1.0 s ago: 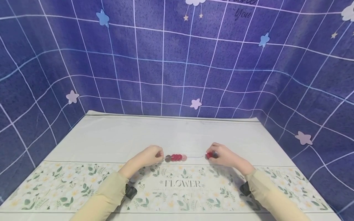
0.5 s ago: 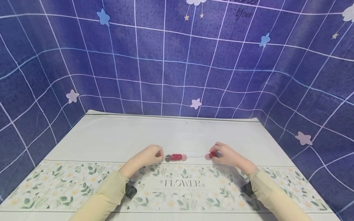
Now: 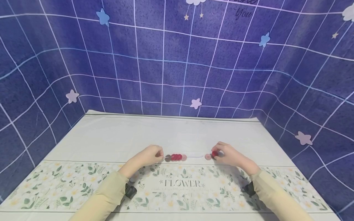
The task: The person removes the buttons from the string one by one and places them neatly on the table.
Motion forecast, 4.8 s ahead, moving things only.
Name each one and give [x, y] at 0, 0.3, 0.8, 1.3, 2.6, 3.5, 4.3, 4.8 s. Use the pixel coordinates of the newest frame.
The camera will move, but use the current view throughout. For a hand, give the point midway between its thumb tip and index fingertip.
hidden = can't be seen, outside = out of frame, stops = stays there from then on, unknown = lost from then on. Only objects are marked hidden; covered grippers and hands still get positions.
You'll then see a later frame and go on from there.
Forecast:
right hand: [210, 154] [211, 155] [213, 155] [215, 155] [215, 157] [214, 153] [204, 152] [197, 152]

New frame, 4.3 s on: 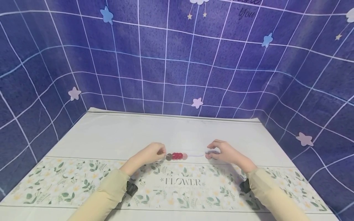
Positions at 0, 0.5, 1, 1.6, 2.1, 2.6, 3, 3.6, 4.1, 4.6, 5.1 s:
right hand: [205, 151] [198, 151] [191, 151] [185, 152] [181, 155] [180, 155] [178, 157] [178, 157] [178, 157] [180, 158] [183, 157]

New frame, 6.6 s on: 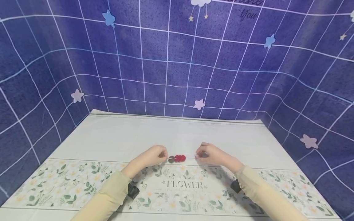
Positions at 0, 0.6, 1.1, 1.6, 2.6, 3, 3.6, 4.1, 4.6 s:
pink button: [197, 158] [200, 157] [203, 157] [205, 157] [208, 157] [209, 157] [210, 156] [212, 156] [214, 156]
right hand: [193, 157] [196, 158] [198, 157] [201, 157] [203, 158] [204, 158] [205, 157] [207, 156] [209, 156]

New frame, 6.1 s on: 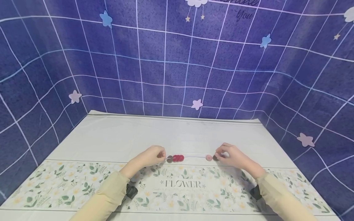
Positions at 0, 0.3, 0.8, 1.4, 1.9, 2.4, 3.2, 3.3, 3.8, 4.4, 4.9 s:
pink button: [217, 155] [219, 155] [220, 155] [223, 155] [226, 156] [228, 156] stops
right hand: [212, 155] [214, 155] [216, 155] [219, 155] [221, 156] [222, 156] [224, 158] [224, 158] [223, 158] [223, 158] [224, 153]

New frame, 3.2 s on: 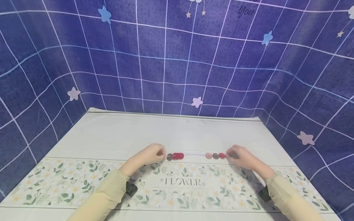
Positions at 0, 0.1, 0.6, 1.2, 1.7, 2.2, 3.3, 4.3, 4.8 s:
right hand: [224, 156] [224, 156] [223, 156] [223, 156] [224, 152] [220, 152] [208, 150] [198, 149] [193, 150]

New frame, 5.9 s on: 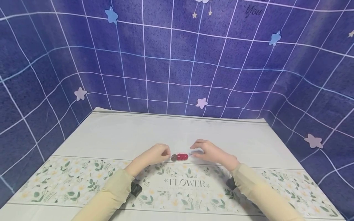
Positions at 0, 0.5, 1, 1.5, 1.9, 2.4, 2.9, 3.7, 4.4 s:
right hand: [188, 152] [184, 154] [181, 157] [180, 159] [179, 159] [179, 159] [180, 159] [182, 159] [186, 159]

